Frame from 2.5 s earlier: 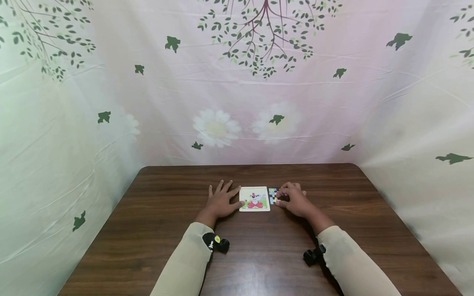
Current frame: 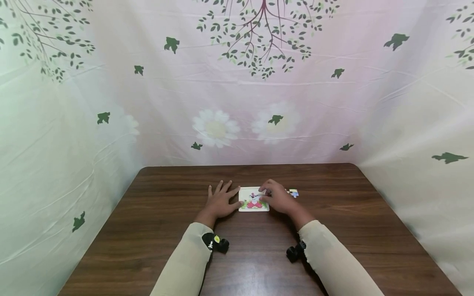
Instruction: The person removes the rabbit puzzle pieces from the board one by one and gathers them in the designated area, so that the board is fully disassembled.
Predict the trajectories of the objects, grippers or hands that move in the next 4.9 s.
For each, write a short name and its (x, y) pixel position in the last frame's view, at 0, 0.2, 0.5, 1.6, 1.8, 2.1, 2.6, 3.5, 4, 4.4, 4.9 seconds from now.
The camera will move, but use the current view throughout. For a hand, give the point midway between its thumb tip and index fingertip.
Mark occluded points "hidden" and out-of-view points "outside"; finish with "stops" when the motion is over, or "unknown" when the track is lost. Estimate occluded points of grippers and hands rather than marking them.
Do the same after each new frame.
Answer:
white rabbit face puzzle piece: (253, 197) (253, 197) (253, 197) (252, 196) (252, 196) (253, 196) (253, 196) (257, 195) (265, 195) (274, 197) (281, 197)
right hand: (263, 197) (260, 198) (257, 200) (258, 201) (258, 200) (259, 200) (259, 199) (264, 198) (274, 198) (282, 199) (290, 198)

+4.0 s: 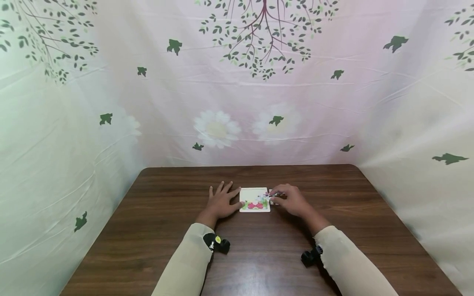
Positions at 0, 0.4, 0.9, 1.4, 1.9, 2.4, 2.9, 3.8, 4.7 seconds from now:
white rabbit face puzzle piece: (266, 196) (275, 198) (282, 198) (286, 200) (287, 201) (287, 202) (286, 203) (285, 202) hidden
right hand: (274, 198) (283, 200) (291, 199) (295, 201) (295, 202) (295, 204) (294, 204) (292, 204) (282, 202)

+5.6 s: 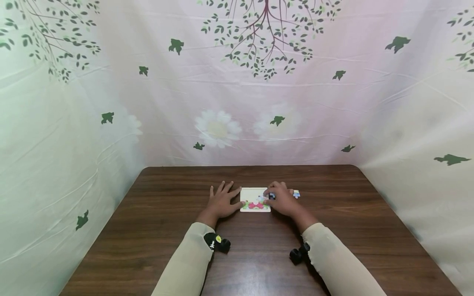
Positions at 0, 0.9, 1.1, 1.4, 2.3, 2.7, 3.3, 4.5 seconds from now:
pale blue and white puzzle piece: (262, 198) (261, 198) (262, 198) (262, 197) (274, 195) (282, 195) (291, 197) (296, 200)
right hand: (267, 201) (267, 200) (267, 200) (267, 200) (280, 197) (288, 198) (298, 199) (305, 203)

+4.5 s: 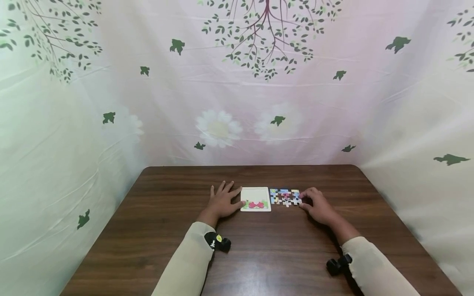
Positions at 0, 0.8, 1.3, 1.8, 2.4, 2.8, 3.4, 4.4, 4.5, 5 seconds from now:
right hand: (305, 203) (304, 204) (304, 203) (302, 198) (284, 195) (272, 196) (260, 201) (252, 209) stops

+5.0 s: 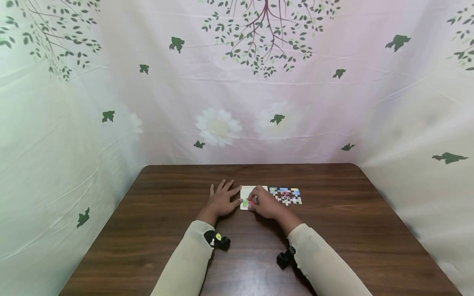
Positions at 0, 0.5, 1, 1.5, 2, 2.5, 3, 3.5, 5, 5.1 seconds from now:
green corner puzzle piece: (245, 203) (246, 201) (245, 201) (246, 200) (246, 198) (257, 196) (267, 197) (277, 198) (276, 207) (276, 207)
right hand: (252, 206) (252, 203) (252, 203) (252, 202) (252, 200) (263, 200) (274, 200) (284, 201) (283, 211) (283, 211)

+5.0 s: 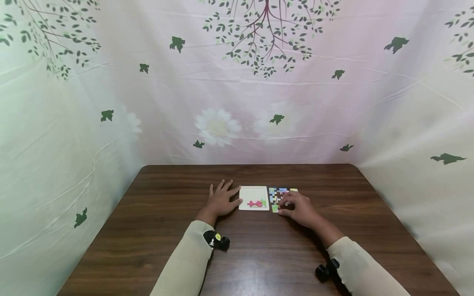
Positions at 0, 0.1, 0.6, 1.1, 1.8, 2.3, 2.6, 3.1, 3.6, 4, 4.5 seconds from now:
right hand: (282, 212) (282, 212) (281, 212) (281, 211) (269, 205) (261, 203) (259, 204) (258, 206) (259, 207) (260, 206) (261, 203)

